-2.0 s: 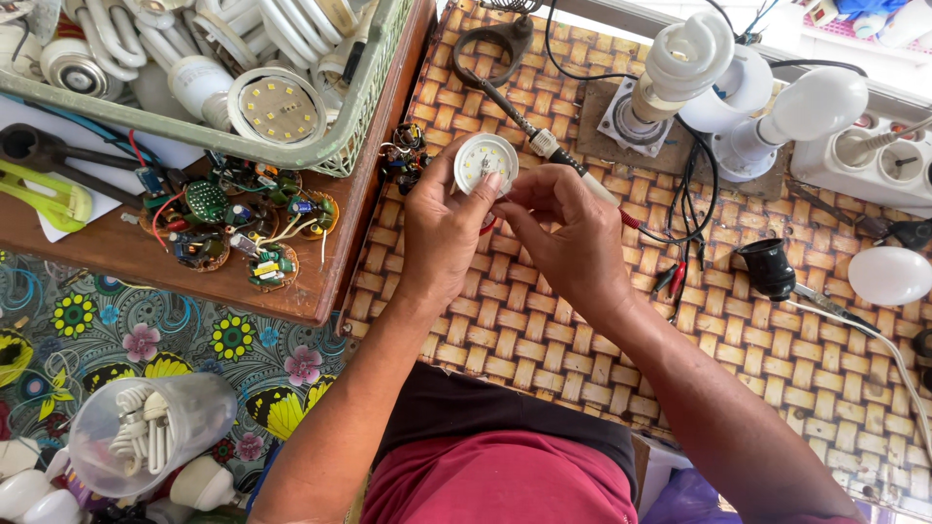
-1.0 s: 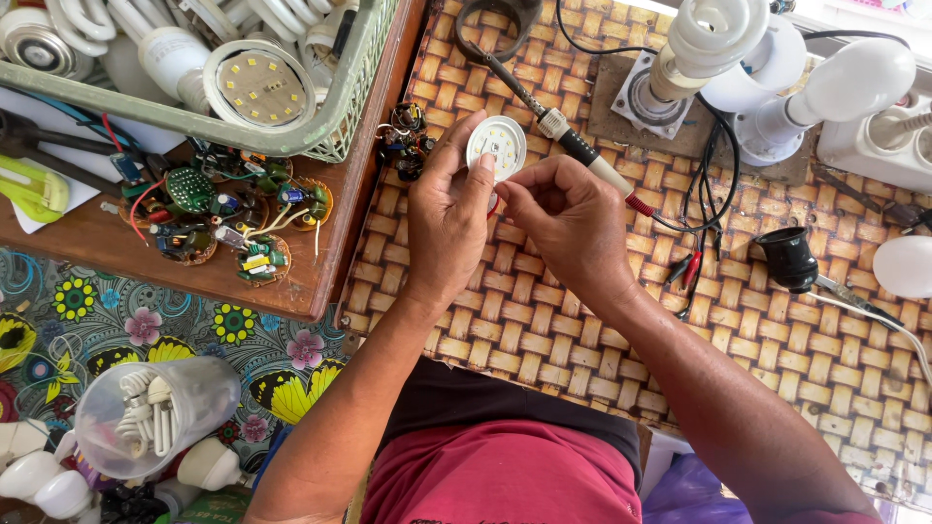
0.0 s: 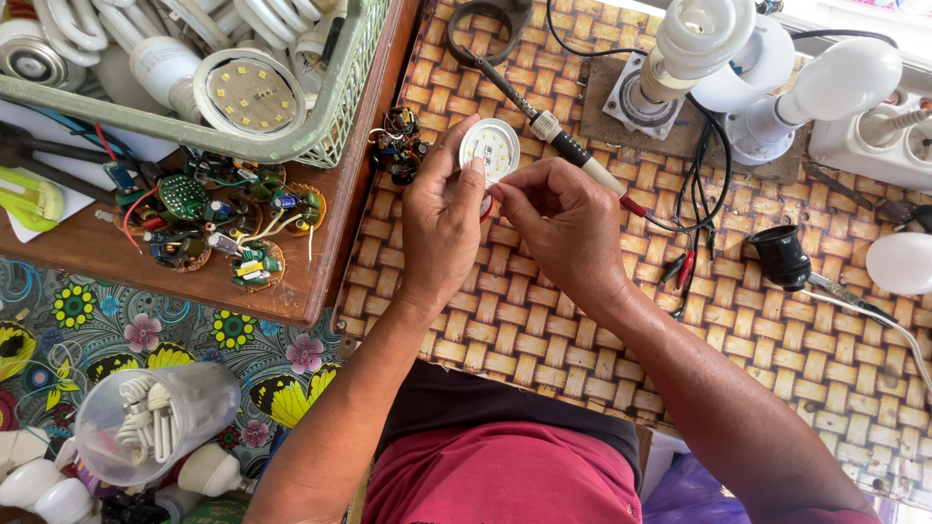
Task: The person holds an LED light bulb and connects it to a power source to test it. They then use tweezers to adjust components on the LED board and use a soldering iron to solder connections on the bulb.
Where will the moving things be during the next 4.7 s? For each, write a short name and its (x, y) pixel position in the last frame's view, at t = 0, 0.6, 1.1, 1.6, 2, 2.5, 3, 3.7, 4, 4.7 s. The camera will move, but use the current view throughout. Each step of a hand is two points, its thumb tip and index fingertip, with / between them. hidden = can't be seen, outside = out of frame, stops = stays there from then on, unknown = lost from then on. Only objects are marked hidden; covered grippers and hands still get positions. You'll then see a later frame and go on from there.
white LED bulb with exposed board: (488, 150) (479, 148) (477, 131) (479, 120) (482, 120) (483, 121) (482, 122) (474, 116) (475, 122) (477, 123)
soldering iron: (546, 127) (546, 127) (561, 118) (610, 125) (606, 148) (611, 148) (610, 132) (605, 124) (600, 130) (601, 133)
left hand: (475, 163)/(476, 122) (468, 156)/(473, 118) (461, 136)/(469, 97) (465, 123)/(471, 87) (465, 121)/(486, 91) (466, 125)/(485, 91) (465, 121)/(480, 90) (457, 122)/(470, 88) stops
right hand: (497, 186)/(506, 185) (543, 151)/(549, 147) (564, 143)/(580, 120) (599, 133)/(621, 120) (600, 150)/(627, 147) (600, 152)/(628, 147) (601, 133)/(628, 134) (597, 131)/(620, 118) (587, 137)/(614, 127) (588, 140)/(614, 129)

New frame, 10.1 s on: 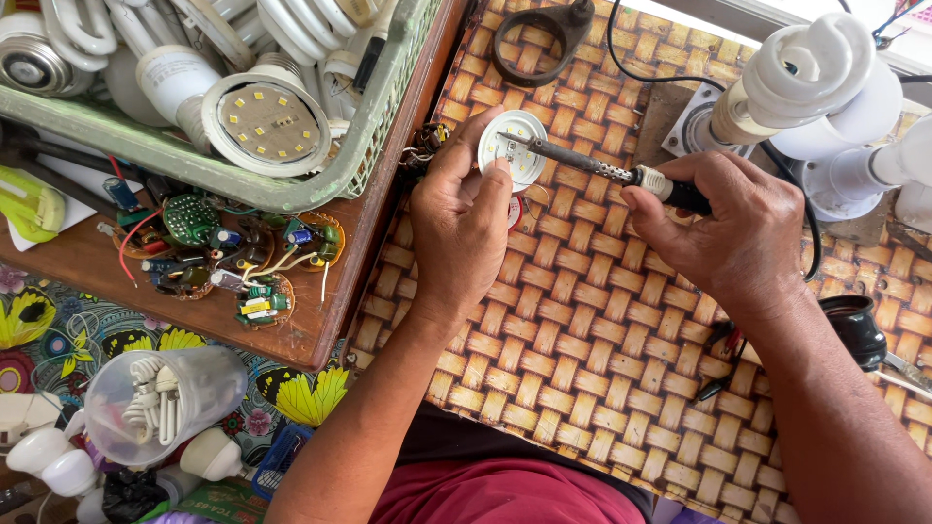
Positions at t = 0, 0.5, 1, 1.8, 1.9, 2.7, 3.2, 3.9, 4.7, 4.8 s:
white LED bulb with exposed board: (511, 148) (510, 150) (511, 153) (512, 153) (512, 151) (570, 182) (570, 189) (526, 171) (519, 170) (518, 170)
soldering iron: (648, 180) (648, 181) (650, 183) (651, 184) (655, 183) (624, 197) (616, 201) (686, 193) (672, 200) (669, 201)
left hand: (498, 164)/(504, 118) (499, 166)/(507, 119) (499, 165)/(507, 122) (498, 165)/(510, 123) (499, 166)/(510, 122) (558, 190)/(564, 143) (557, 188)/(566, 148) (507, 172)/(526, 134) (497, 175)/(521, 138) (497, 175)/(521, 140)
right hand: (634, 184)/(669, 181) (632, 184)/(670, 182) (634, 185)/(671, 181) (633, 187)/(671, 183) (635, 185)/(669, 182) (589, 226)/(632, 195) (584, 229)/(623, 201) (667, 203)/(712, 186) (654, 211)/(694, 197) (653, 210)/(693, 197)

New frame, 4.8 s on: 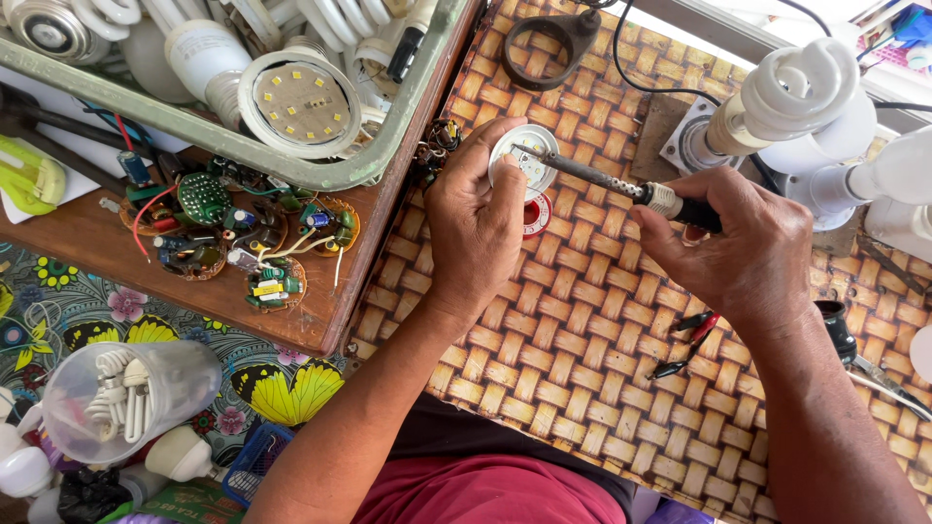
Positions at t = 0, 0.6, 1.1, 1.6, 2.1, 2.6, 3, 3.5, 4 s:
white LED bulb with exposed board: (523, 159) (521, 162) (521, 162) (521, 162) (518, 162) (519, 162) (519, 163) (523, 161) (585, 141)
soldering iron: (660, 198) (654, 199) (654, 199) (653, 198) (654, 200) (653, 199) (654, 199) (654, 174) (620, 169)
left hand: (503, 163)/(527, 130) (499, 166)/(522, 127) (503, 175)/(523, 132) (501, 174)/(523, 132) (501, 175)/(522, 134) (502, 174)/(523, 133) (504, 175)/(523, 135) (505, 171)/(525, 132) (600, 177)/(583, 107)
right hand: (644, 206)/(681, 195) (628, 209)/(680, 202) (630, 204)/(679, 197) (630, 207)/(679, 196) (630, 208)/(679, 197) (631, 207)/(678, 194) (636, 206)/(676, 195) (642, 187)/(672, 167) (631, 197)/(656, 151)

